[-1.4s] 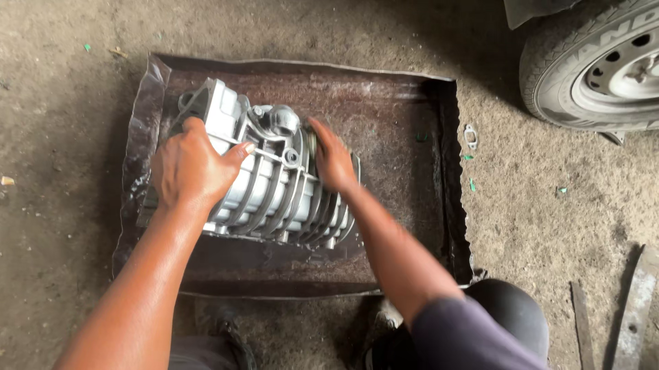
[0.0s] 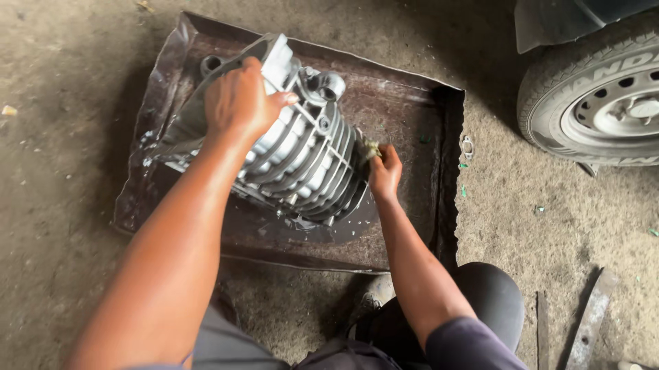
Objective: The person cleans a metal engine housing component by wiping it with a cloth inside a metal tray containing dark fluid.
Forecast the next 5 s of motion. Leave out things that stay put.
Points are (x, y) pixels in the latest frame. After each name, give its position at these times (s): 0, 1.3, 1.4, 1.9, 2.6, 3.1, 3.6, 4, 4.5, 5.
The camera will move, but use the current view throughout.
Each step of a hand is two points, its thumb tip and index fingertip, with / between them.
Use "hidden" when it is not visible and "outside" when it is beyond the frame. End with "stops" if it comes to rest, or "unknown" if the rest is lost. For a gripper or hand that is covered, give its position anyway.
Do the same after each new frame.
silver ribbed metal engine housing: (270, 139) (262, 155) (265, 157) (315, 137) (364, 117) (338, 120) (351, 125) (330, 115) (341, 122) (341, 137)
dirty olive-green wiping rag: (368, 151) (381, 137) (390, 136) (428, 121) (465, 139) (446, 105) (448, 106) (428, 159) (360, 210) (350, 213)
left hand: (293, 97)/(255, 82) (361, 91)/(338, 101) (368, 94)/(347, 103) (241, 142)/(188, 120) (287, 99)/(277, 79) (259, 148)/(244, 135) (294, 150)/(276, 134) (252, 89)/(246, 63) (258, 96)/(252, 73) (256, 115)/(251, 92)
right hand: (374, 154)/(374, 151) (374, 143)/(379, 132) (389, 137)/(392, 127) (429, 122)/(420, 124) (464, 137)/(452, 144) (447, 106)/(441, 115) (446, 106)/(445, 117) (428, 158)/(417, 164) (371, 199)/(366, 208) (318, 216)/(314, 204)

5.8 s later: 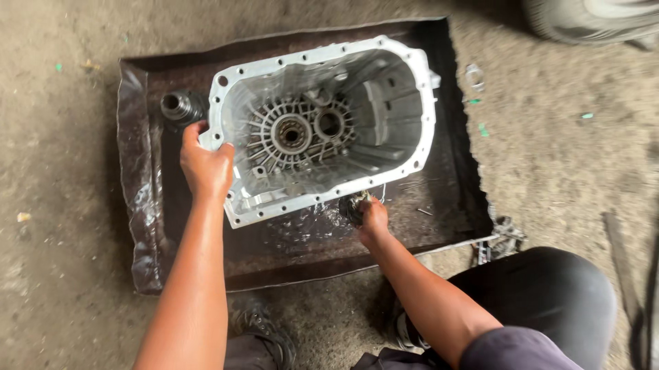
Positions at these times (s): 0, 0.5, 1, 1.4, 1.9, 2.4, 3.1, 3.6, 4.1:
silver ribbed metal engine housing: (319, 128) (327, 133) (350, 158) (346, 157) (338, 155) (317, 117) (318, 134) (319, 131) (321, 137)
dirty olive-green wiping rag: (354, 208) (285, 135) (273, 161) (265, 176) (260, 167) (323, 199) hidden hidden hidden
left hand: (227, 141)/(208, 123) (214, 128)/(219, 126) (243, 178)/(237, 161) (242, 178)/(237, 161) (230, 170)/(226, 155) (201, 100)/(210, 115) (200, 132)/(207, 139) (199, 133)/(209, 143) (204, 137)/(212, 146)
right hand: (362, 203)/(359, 196) (302, 129)/(289, 124) (263, 141)/(256, 149) (260, 181)/(254, 180) (266, 149)/(263, 150) (337, 174)/(319, 180) (305, 198)/(300, 197) (316, 194)/(308, 193) (313, 198)/(306, 196)

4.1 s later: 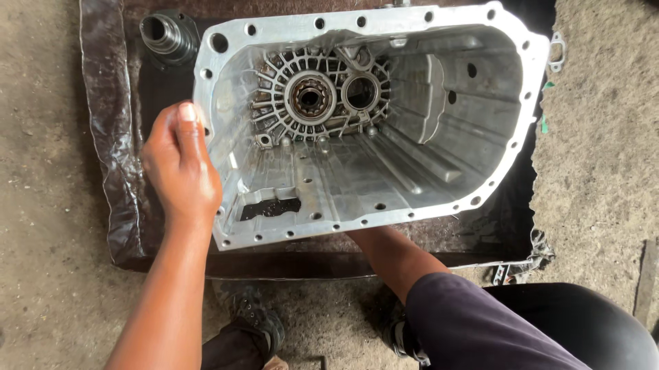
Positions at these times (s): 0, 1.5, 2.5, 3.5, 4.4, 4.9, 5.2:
silver ribbed metal engine housing: (362, 125) (382, 178) (390, 162) (381, 172) (383, 120) (373, 143) (371, 138)
dirty olive-green wiping rag: hidden (388, 84) hidden (306, 146) (377, 329) (339, 232) (347, 229)
left hand: (188, 107)/(201, 116) (234, 171)/(234, 154) (226, 156)/(228, 138) (218, 141)/(222, 133) (194, 85)/(207, 99) (196, 113)/(207, 117) (202, 115)/(209, 114)
right hand: (323, 165)/(314, 160) (406, 58)/(392, 44) (314, 74)/(322, 75) (311, 146)/(307, 153) (424, 319)/(399, 329) (330, 188)/(327, 194) (325, 188)/(323, 191)

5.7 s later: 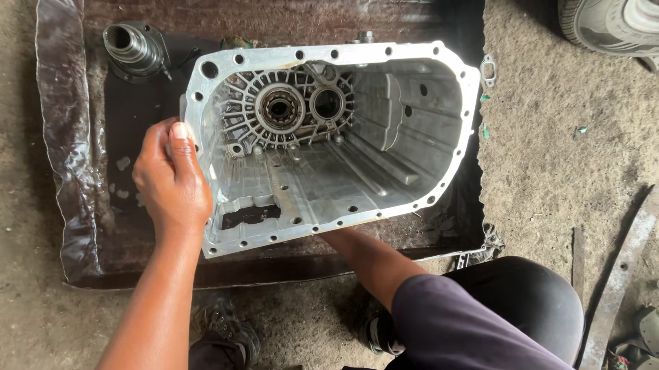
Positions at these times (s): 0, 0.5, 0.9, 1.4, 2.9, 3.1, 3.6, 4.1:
silver ribbed metal engine housing: (329, 144) (337, 114) (337, 121) (338, 139) (341, 148) (338, 146) stops
dirty olive-green wiping rag: (325, 228) (342, 218) (441, 47) (311, 45) (344, 59) (332, 61) (353, 59) (422, 61)
left hand: (180, 124)/(186, 128) (185, 76)/(192, 95) (189, 82)/(197, 102) (190, 103)/(196, 113) (192, 113)/(201, 120) (195, 109)/(203, 118) (196, 114)/(204, 122) (193, 107)/(198, 113)
right hand: (290, 193)/(288, 194) (356, 204)/(355, 202) (483, 72)/(475, 54) (332, 54)/(324, 51) (345, 68)/(343, 72) (336, 70)/(334, 75) (377, 48)/(370, 44) (444, 53)/(445, 38)

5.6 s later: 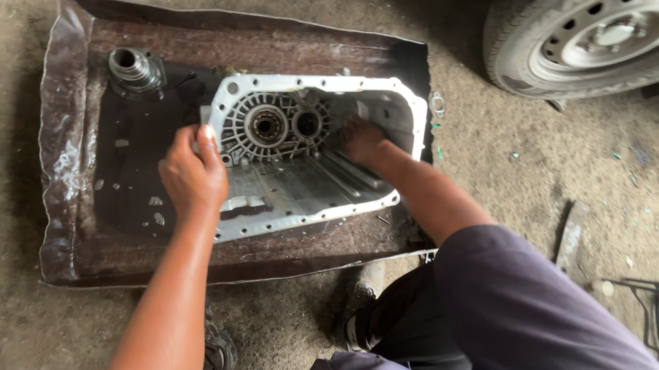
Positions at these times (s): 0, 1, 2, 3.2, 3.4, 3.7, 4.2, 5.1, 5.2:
silver ribbed metal engine housing: (314, 154) (314, 144) (324, 111) (310, 116) (309, 119) (305, 120) (319, 117) (326, 130) (327, 127)
dirty olive-green wiping rag: (348, 134) (303, 153) (285, 234) hidden hidden (300, 215) (344, 196) (330, 151) (321, 154)
left hand: (205, 126)/(204, 132) (205, 118)/(205, 124) (206, 75)/(208, 99) (196, 88)/(197, 107) (193, 87)/(194, 108) (197, 84)/(195, 102) (209, 79)/(205, 99) (229, 126)/(224, 130) (230, 125)/(225, 129)
right hand: (348, 152)/(346, 144) (314, 153)/(304, 154) (289, 222)/(281, 220) (289, 210)/(293, 208) (295, 207)/(300, 206) (314, 201)/(313, 196) (364, 164)/(358, 165) (328, 163)/(328, 162) (312, 166)/(314, 166)

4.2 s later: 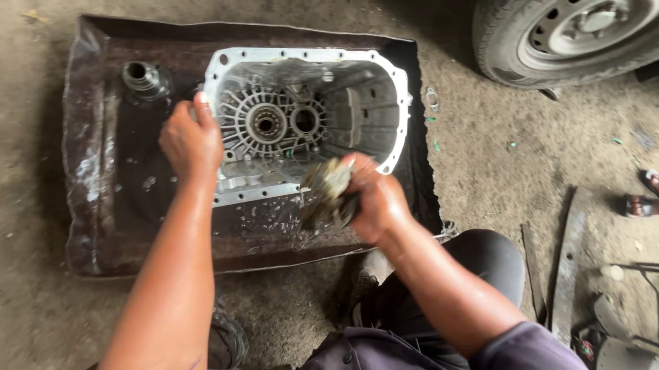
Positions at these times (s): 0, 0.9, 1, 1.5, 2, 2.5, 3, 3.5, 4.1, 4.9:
silver ribbed metal engine housing: (307, 123) (312, 135) (313, 132) (314, 140) (309, 135) (301, 127) (300, 122) (308, 126) (315, 143) (309, 152)
dirty olive-green wiping rag: (329, 195) (325, 156) (317, 159) (267, 180) hidden hidden hidden hidden (319, 144) (314, 161)
small green scrap: (288, 152) (288, 152) (288, 152) hidden hidden hidden hidden (299, 172) (355, 180) (459, 195)
left hand: (202, 95)/(200, 113) (222, 136)/(218, 140) (222, 135)/(219, 140) (220, 131)/(220, 141) (217, 127)/(216, 138) (222, 130)/(215, 136) (220, 128)/(216, 136) (219, 125)/(216, 133) (221, 129)/(219, 139) (212, 144)/(209, 150)
right hand: (345, 164)/(339, 166) (324, 168)/(325, 167) (309, 171)/(311, 171) (291, 183)/(277, 180) (310, 154)/(307, 154) (310, 170)/(302, 170) (310, 170)/(297, 169) (302, 179)/(301, 176) (362, 159)/(358, 159) (317, 167)/(318, 163)

